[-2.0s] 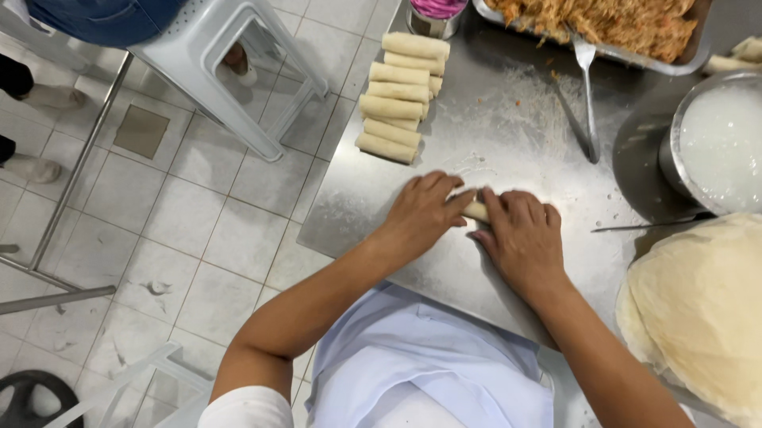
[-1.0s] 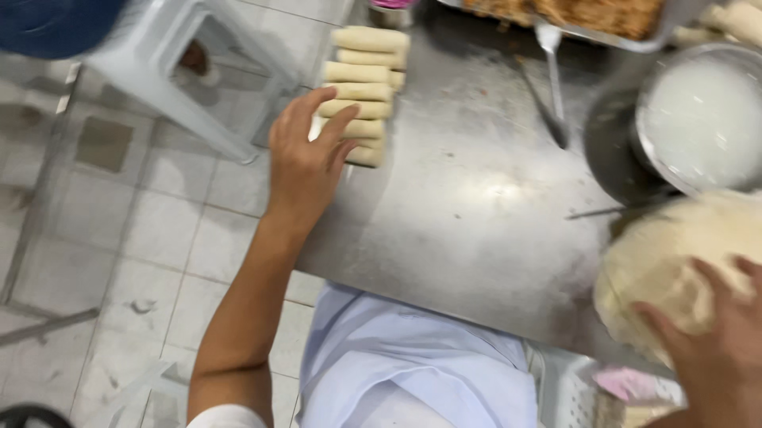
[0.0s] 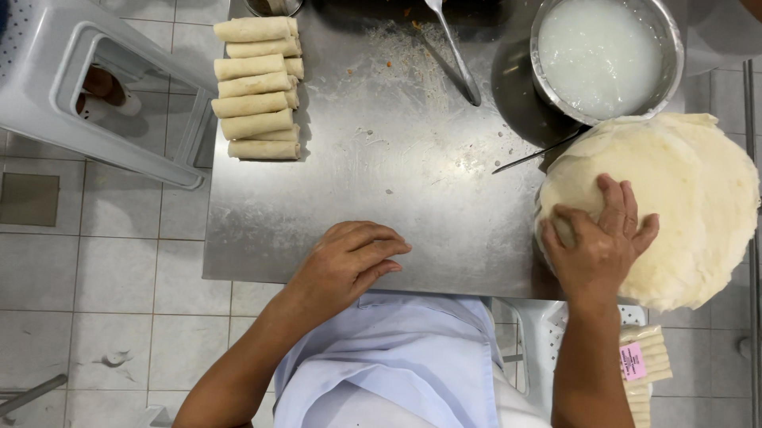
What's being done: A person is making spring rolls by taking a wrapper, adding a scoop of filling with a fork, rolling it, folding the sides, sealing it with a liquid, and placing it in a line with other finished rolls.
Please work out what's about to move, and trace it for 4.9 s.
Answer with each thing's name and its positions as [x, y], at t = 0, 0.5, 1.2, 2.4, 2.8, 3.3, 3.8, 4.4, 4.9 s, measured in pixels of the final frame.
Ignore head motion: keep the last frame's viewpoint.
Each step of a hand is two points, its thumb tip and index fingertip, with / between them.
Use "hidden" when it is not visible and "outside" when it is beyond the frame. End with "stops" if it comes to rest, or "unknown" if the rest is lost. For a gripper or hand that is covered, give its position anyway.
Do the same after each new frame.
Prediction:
spring roll wrapper: [629, 209] [655, 210] [421, 203] [417, 202] [411, 198] [408, 210] [395, 237] [385, 243] [394, 225]
left hand: [401, 272]/[409, 257] [406, 277]/[416, 261] [364, 235]/[369, 229] [372, 245]/[365, 235] [371, 238]/[377, 225] [394, 261]/[371, 222] [347, 245]/[362, 230] [365, 227]/[374, 217] [319, 212]/[329, 215]
right hand: [553, 216]/[561, 220] [744, 235]/[742, 228] [426, 251]/[414, 237] [391, 235]/[386, 225] [391, 237]/[392, 221] [395, 245]/[380, 225] [408, 219]/[405, 205] [402, 242]/[406, 210] [613, 181]/[619, 181]

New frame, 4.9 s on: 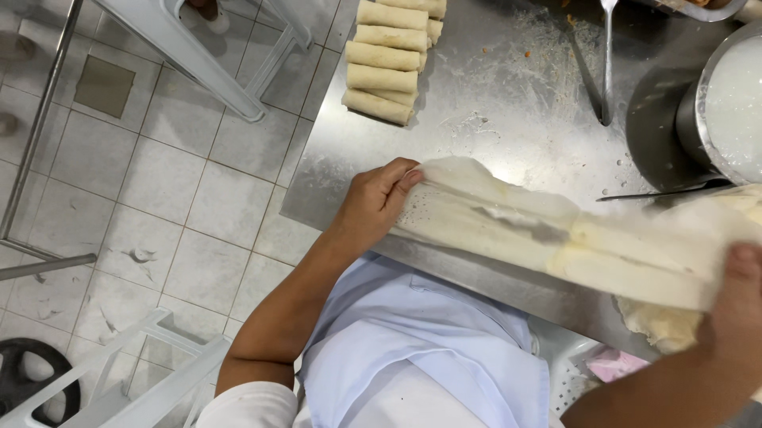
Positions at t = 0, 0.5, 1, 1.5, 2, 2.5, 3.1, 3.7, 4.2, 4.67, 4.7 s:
spring roll wrapper: [488, 220] [472, 217] [509, 240] [480, 182] [478, 177] [477, 169] stops
spring roll wrapper: [655, 256] [705, 284] [746, 271] stops
metal fork: [607, 57] [607, 57] [607, 57] [607, 57] [605, 10] outside [514, 206] [505, 185] [495, 172] [661, 1] outside
scoop of orange filling: hidden hidden hidden hidden hidden outside [470, 198] [478, 199] [475, 194] [482, 190] [482, 190]
left hand: [417, 183]/[422, 190] [460, 210]/[472, 190] [439, 245]/[440, 225] [461, 148]/[474, 109] [452, 245]/[447, 257] [451, 197]/[460, 204] [468, 210]/[473, 188] [449, 203]/[453, 206] [448, 197]/[447, 206] [430, 202]/[453, 202] [428, 202]/[453, 201]
right hand: [726, 243]/[731, 245] [714, 258]/[742, 315] [613, 300]/[605, 283] [565, 200]/[565, 177] [605, 65]/[617, 34] [665, 4]/outside [567, 228]/[535, 209] [553, 200]/[526, 188] [549, 178]/[518, 181] [686, 68]/[665, 22] [677, 56]/[663, 14]

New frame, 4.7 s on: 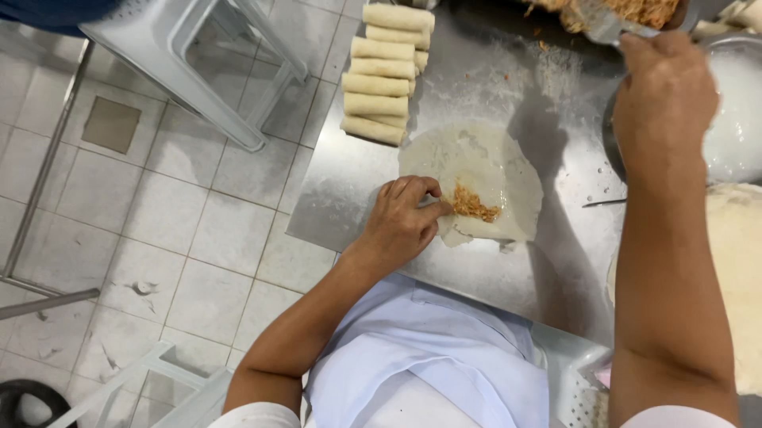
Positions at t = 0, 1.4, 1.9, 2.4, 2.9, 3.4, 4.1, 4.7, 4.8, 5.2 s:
spring roll wrapper: [472, 182] [466, 168] [463, 164] [463, 162] [469, 202] [468, 209] [498, 213] [483, 205] [481, 204] [484, 196]
metal fork: [617, 29] [581, 87] stops
left hand: [425, 219]/[448, 217] [452, 217]/[454, 208] [445, 193]/[445, 200] [458, 198]/[442, 201] [434, 234]/[447, 230] [426, 233]/[432, 239] [469, 241]/[492, 244] [470, 256]/[482, 239] [470, 255]/[479, 241] [482, 232]/[479, 227]
right hand: [641, 78]/[623, 43] [475, 220]/[473, 208] [483, 207]/[482, 194] [462, 202]/[465, 199] [511, 245]/[505, 230] [468, 253]/[465, 233] [530, 262]/[528, 254] [485, 256]/[488, 238] [493, 251]/[490, 239] [511, 219]/[517, 201]

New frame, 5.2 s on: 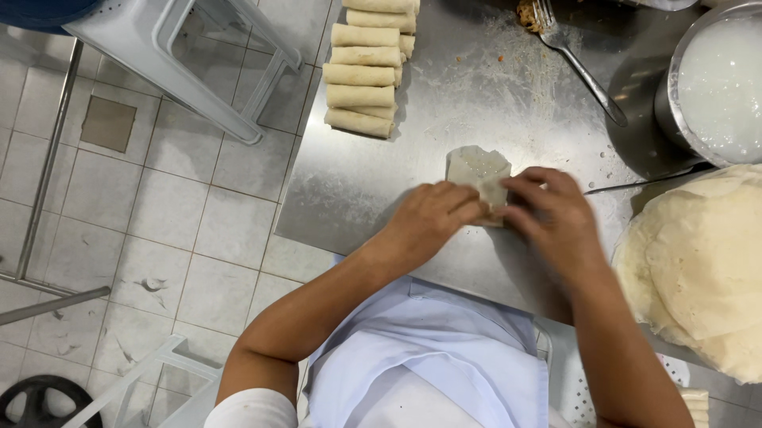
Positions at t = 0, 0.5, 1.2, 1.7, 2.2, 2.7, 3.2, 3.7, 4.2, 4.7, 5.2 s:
spring roll wrapper: [479, 184] [469, 198] [461, 212] [465, 205] [460, 204] [461, 197] [467, 185] [470, 168] [467, 179] [462, 204] [461, 181]
left hand: [477, 222]/[474, 216] [450, 233]/[467, 234] [460, 248]/[464, 238] [441, 251]/[446, 232] [448, 211]/[448, 209] [445, 211]/[446, 206] [450, 197]/[456, 186] [455, 178]/[463, 166] [463, 199]/[466, 160] [460, 212]/[460, 193] [461, 203]/[466, 166]
right hand: [508, 207]/[513, 188] [736, 130]/[677, 148] [456, 234]/[440, 174] [492, 238]/[499, 195] [483, 222]/[472, 212] [481, 224]/[482, 212] [483, 210]/[488, 191] [484, 189]/[484, 165] [455, 214]/[479, 156] [459, 221]/[468, 172] [446, 209]/[466, 140]

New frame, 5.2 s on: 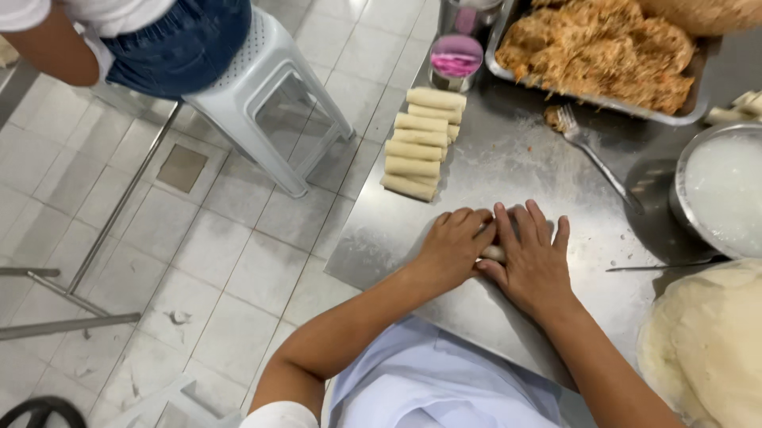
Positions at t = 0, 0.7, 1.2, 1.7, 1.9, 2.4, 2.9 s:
spring roll wrapper: [492, 253] [473, 219] [437, 130] [437, 123] stops
spring roll wrapper: [712, 351] [712, 351] [724, 352] [637, 363] [594, 368] [527, 377] [482, 249]
left hand: [490, 274]/[497, 241] [462, 229]/[480, 202] [431, 145]/[432, 125] [463, 152]/[463, 124] [540, 306]/[566, 238] [477, 356]/[483, 350] [445, 249]/[449, 223]
right hand: [477, 276]/[498, 220] [519, 261]/[519, 226] [697, 384]/[739, 358] unknown

